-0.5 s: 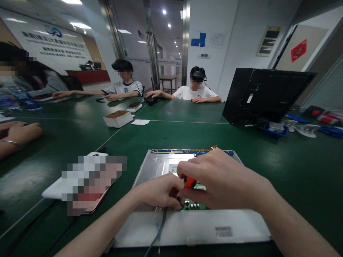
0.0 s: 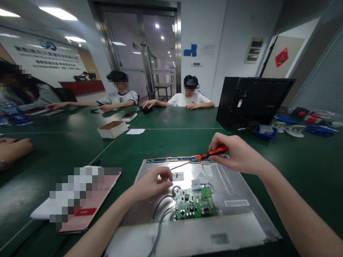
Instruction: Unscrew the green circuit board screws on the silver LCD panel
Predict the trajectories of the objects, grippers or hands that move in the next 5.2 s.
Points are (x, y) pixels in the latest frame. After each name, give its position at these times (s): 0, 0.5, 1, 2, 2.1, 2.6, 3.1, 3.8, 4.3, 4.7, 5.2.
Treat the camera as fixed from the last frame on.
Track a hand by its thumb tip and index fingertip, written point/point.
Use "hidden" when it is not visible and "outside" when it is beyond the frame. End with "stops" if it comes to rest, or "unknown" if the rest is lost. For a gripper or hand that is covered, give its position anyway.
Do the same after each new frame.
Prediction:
orange and black screwdriver: (202, 157) (211, 159) (211, 162) (210, 162) (210, 163) stops
left hand: (173, 183)/(170, 184) (178, 173)/(174, 174) (185, 173)/(184, 175) (203, 180)/(205, 181) (205, 184)/(207, 186) (206, 187)/(208, 190) (203, 186)/(208, 190) (202, 185)/(208, 190) (202, 186)/(208, 187) (205, 184)/(208, 188) (197, 174)/(198, 177)
right hand: (211, 158)/(213, 153) (216, 162)/(213, 160) (215, 163)/(213, 161) (215, 164)/(213, 161) stops

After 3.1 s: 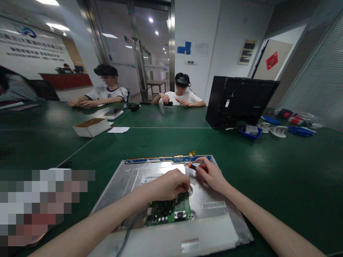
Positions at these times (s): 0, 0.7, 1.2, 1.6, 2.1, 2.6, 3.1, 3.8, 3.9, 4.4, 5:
orange and black screwdriver: (192, 166) (191, 167) (192, 167) (192, 167) (192, 168) (191, 167) (193, 163) (173, 179) (174, 179) (186, 175) (200, 179)
left hand: (182, 190)/(187, 194) (182, 189)/(188, 194) (181, 190)/(187, 191) (185, 188)/(187, 192) (177, 178)/(179, 181) (169, 183)/(169, 184) (171, 183)/(171, 185) (169, 182)/(169, 184) (169, 183)/(170, 184) (171, 180)/(170, 185) (171, 186)/(170, 185)
right hand: (197, 169)/(195, 164) (197, 169)/(194, 164) (197, 169)/(195, 164) (196, 169)/(195, 164) (196, 169)/(195, 164) (196, 169)/(195, 164) (191, 172)/(188, 165) (179, 190)/(174, 182) (180, 190)/(174, 183) (188, 174)/(185, 177) (201, 178)/(198, 181)

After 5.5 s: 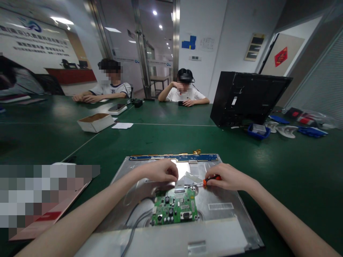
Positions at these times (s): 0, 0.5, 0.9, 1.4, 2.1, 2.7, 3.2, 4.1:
orange and black screwdriver: (205, 183) (202, 188) (200, 191) (203, 190) (205, 185) (200, 189) (207, 191) (208, 191)
right hand: (206, 184)/(205, 186) (203, 192)/(204, 191) (200, 193)/(205, 194) (203, 193)/(206, 194) (208, 185)/(206, 186) (201, 191)/(205, 191) (210, 195)/(214, 196) (209, 193)/(213, 195)

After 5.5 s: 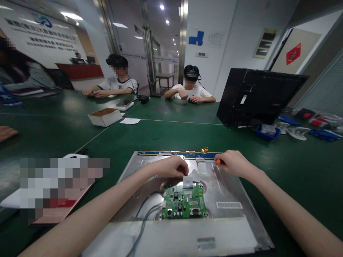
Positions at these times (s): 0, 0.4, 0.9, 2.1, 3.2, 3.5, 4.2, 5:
orange and black screwdriver: (218, 162) (194, 171) (188, 172) (182, 172) (211, 178) (212, 183) (203, 160) (181, 144)
left hand: (182, 178)/(185, 179) (180, 175)/(181, 175) (176, 171)/(178, 171) (176, 170)/(177, 170) (186, 176)/(187, 179) (183, 174)/(186, 178) (170, 188)/(169, 189) (167, 190)/(168, 190)
right hand: (216, 163)/(215, 165) (192, 181)/(183, 179) (192, 183)/(186, 178) (180, 185)/(185, 181) (210, 181)/(208, 183) (211, 187)/(206, 186) (206, 172)/(199, 164) (183, 149)/(184, 144)

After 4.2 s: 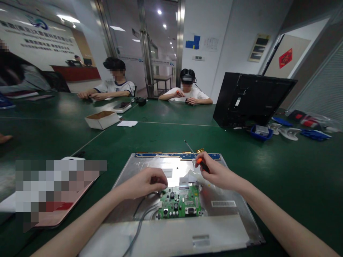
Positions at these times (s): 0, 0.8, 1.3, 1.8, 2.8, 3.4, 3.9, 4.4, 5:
orange and black screwdriver: (199, 161) (176, 146) (179, 138) (178, 151) (168, 163) (164, 168) stops
right hand: (201, 172)/(195, 164) (178, 150)/(179, 146) (182, 143)/(189, 135) (180, 153)/(181, 139) (167, 163)/(165, 150) (166, 169)/(153, 154) (165, 169)/(153, 151) (164, 168)/(156, 153) (165, 166)/(160, 152)

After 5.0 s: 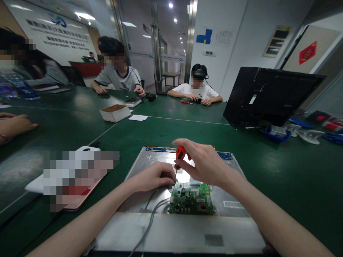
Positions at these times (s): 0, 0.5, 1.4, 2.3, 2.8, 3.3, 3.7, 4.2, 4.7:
orange and black screwdriver: (179, 161) (179, 162) (180, 161) (180, 161) (180, 160) (182, 158) (199, 144) (224, 159) (222, 161)
left hand: (174, 183)/(173, 185) (174, 183)/(175, 184) (173, 184)/(175, 184) (174, 183)/(175, 185) (174, 184)/(175, 186) (174, 184)/(175, 185) (175, 181)/(175, 182) (178, 165)/(178, 166) (188, 166)/(189, 168)
right hand: (178, 161)/(173, 146) (182, 165)/(170, 151) (177, 166)/(170, 151) (179, 165)/(170, 143) (176, 163)/(173, 147) (178, 161)/(176, 143) (195, 144)/(200, 132) (229, 156)/(234, 162) (226, 158)/(228, 163)

